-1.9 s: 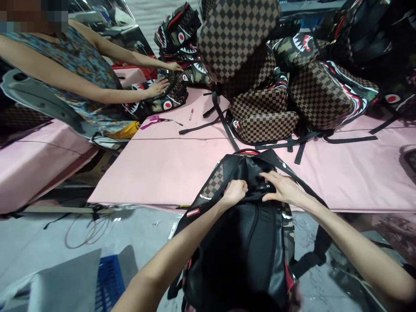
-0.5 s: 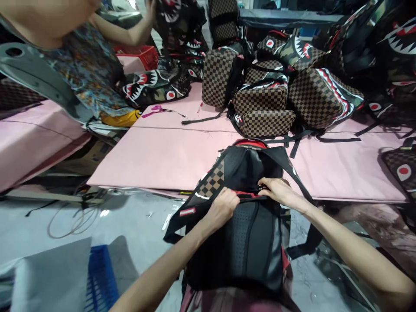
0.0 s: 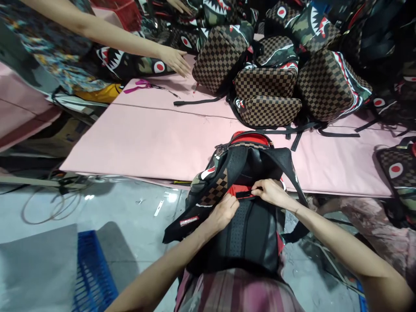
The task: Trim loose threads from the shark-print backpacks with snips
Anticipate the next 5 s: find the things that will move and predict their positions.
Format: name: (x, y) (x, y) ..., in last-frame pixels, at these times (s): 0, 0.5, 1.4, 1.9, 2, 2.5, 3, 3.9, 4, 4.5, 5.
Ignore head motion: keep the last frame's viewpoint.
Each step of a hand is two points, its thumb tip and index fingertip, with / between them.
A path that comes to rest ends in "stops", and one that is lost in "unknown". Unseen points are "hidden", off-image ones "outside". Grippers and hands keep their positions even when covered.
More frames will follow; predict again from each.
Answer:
black thread snips: (250, 192) (246, 186) (252, 183) (248, 178) (246, 177) (247, 175) (240, 176) (247, 183) (247, 183) (245, 184) (246, 178)
left hand: (236, 204)/(238, 209) (237, 197)/(235, 200) (241, 183)/(240, 185) (236, 185)/(237, 187) (236, 184)/(238, 187) (236, 183)/(238, 186) (238, 187)/(239, 187) (234, 195)/(239, 193) stops
right hand: (254, 192)/(251, 193) (250, 185)/(249, 188) (257, 184)/(257, 187) (248, 184)/(249, 185) (248, 184)/(248, 185) (250, 178)/(249, 181) (242, 180)/(241, 181) (250, 185)/(249, 182) (250, 185)/(249, 182) (249, 185)/(248, 183) (243, 185)/(242, 179)

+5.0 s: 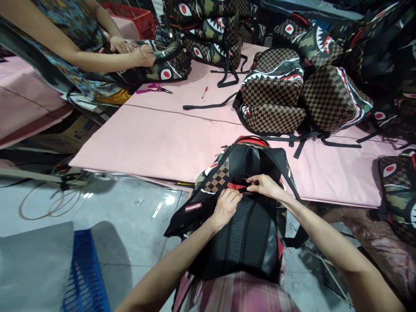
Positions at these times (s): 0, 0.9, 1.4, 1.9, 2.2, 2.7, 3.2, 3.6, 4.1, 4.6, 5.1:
black thread snips: (251, 182) (241, 179) (249, 171) (260, 177) (258, 182) (264, 176) (246, 180) (251, 187) (245, 183) (294, 182) (296, 246)
left hand: (239, 198)/(243, 197) (238, 198)/(245, 195) (243, 190)/(245, 188) (245, 186)/(244, 188) (244, 183)/(243, 187) (249, 203)/(244, 205) (247, 213)/(241, 211) (245, 214)/(241, 213) (245, 213)/(241, 213) (250, 188)/(257, 179) (193, 202)/(193, 191)
right hand: (247, 190)/(246, 183) (243, 186)/(241, 187) (246, 179)/(246, 182) (257, 182)/(257, 174) (258, 185)/(256, 184) (259, 181)/(257, 173) (248, 178)/(248, 181) (254, 186)/(246, 190) (243, 188)/(242, 188) (285, 183)/(284, 192) (310, 256)/(302, 246)

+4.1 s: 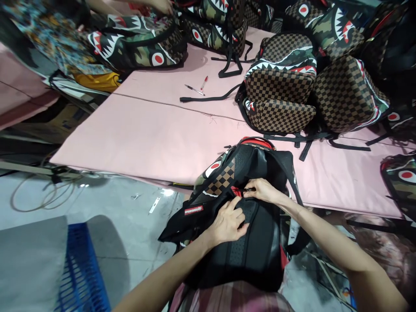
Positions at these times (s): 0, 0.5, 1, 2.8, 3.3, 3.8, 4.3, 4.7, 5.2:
checkered shark-print backpack: (240, 217) (240, 215) (242, 217) (282, 204) (300, 211) (289, 210) (314, 229) (308, 224) (316, 237)
black thread snips: (248, 190) (307, 197) (300, 260) (251, 278) (271, 279) (338, 283) (338, 277) (342, 282) (349, 280)
left hand: (247, 223)/(242, 222) (253, 195)/(260, 185) (189, 210)/(189, 197) unknown
right hand: (245, 195)/(244, 195) (296, 198)/(293, 207) (316, 273)/(306, 260) (253, 271)/(252, 268) (276, 272)/(266, 269) (342, 277)/(333, 269) (341, 284)/(335, 276) (341, 281)/(334, 273) (344, 280)/(341, 270)

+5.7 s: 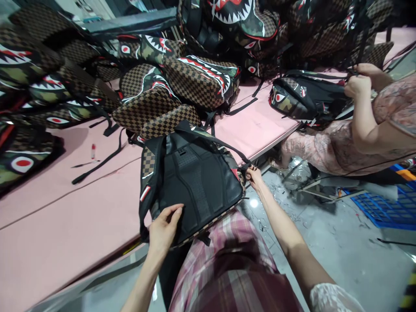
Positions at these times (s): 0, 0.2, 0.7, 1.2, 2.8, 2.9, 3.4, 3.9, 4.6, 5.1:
checkered shark-print backpack: (192, 186) (192, 186) (199, 188) (193, 196) (179, 200) (180, 200) (171, 205) (171, 202) (173, 200) (180, 192)
black thread snips: (250, 172) (265, 175) (262, 179) (259, 183) (160, 215) (160, 216) (174, 202) (176, 200) (202, 145) (200, 124)
left hand: (182, 209)/(182, 207) (170, 215)/(169, 209) (185, 226)/(184, 228) (168, 246)/(171, 231) (151, 222)/(159, 219) (152, 221)/(160, 218) (137, 239)/(138, 240) (90, 228)/(93, 205) (95, 188)/(100, 181) (106, 181)/(120, 175)
right hand: (244, 167)/(245, 167) (257, 172)/(257, 175) (246, 177)/(245, 176) (249, 182)/(252, 178) (160, 215)/(165, 212) (158, 215)/(164, 214) (174, 202)/(178, 198) (176, 202)/(182, 197) (195, 149)/(198, 146) (196, 131)/(196, 141)

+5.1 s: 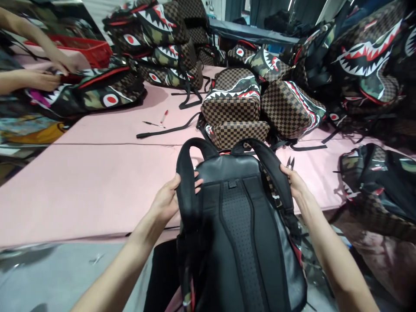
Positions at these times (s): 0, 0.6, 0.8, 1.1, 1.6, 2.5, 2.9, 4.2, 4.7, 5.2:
checkered shark-print backpack: (240, 232) (235, 224) (235, 217) (235, 212) (236, 210) (237, 209) (234, 207) (235, 207) (241, 219) (239, 246)
black thread snips: (290, 164) (283, 172) (259, 172) (249, 153) (248, 154) (253, 153) (263, 150) hidden hidden hidden
left hand: (180, 174)/(192, 173) (241, 154)/(244, 155) (242, 153)/(242, 154) (242, 151)/(240, 154) (242, 150)/(240, 153) (196, 143)/(203, 139) (199, 141)/(198, 144) (186, 149)/(192, 154) (184, 154)/(196, 156) (208, 253)/(203, 240)
right hand: (279, 167)/(272, 176) (280, 172)/(281, 165) (263, 171)/(266, 164) (251, 154)/(254, 156) (248, 152)/(252, 155) (253, 154)/(255, 155) (258, 152)/(263, 147) (260, 142)/(253, 153) unknown

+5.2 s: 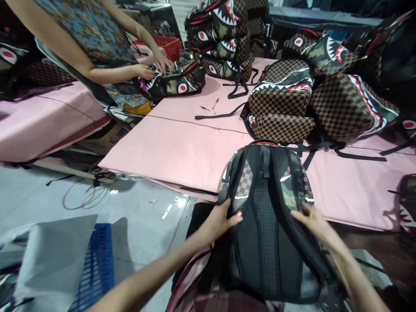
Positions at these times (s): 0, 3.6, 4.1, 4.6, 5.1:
checkered shark-print backpack: (268, 221) hidden hidden (127, 134) (127, 134)
checkered shark-print backpack: (281, 89) hidden hidden (249, 221) (240, 214)
right hand: (291, 207)/(291, 203) (312, 189)/(309, 179) (326, 192)/(326, 185) (352, 238)/(345, 230) (282, 249)/(282, 234)

